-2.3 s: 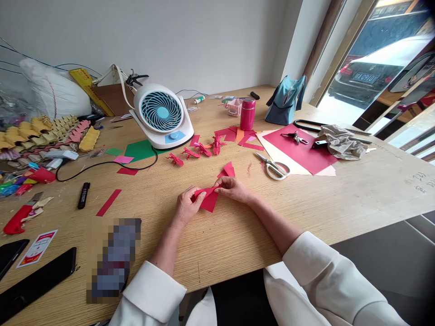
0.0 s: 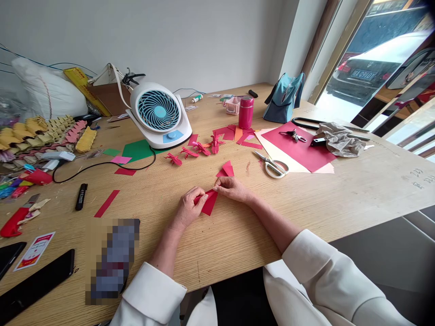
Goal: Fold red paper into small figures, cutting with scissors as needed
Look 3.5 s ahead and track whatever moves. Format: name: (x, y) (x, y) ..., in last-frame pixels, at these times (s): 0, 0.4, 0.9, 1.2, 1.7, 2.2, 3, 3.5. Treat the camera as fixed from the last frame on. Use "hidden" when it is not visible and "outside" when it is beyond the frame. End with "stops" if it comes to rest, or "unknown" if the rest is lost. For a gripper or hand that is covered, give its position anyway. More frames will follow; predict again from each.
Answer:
small red folded paper: (209, 201) (209, 200) (210, 200) (209, 200) (208, 197) (208, 194) stops

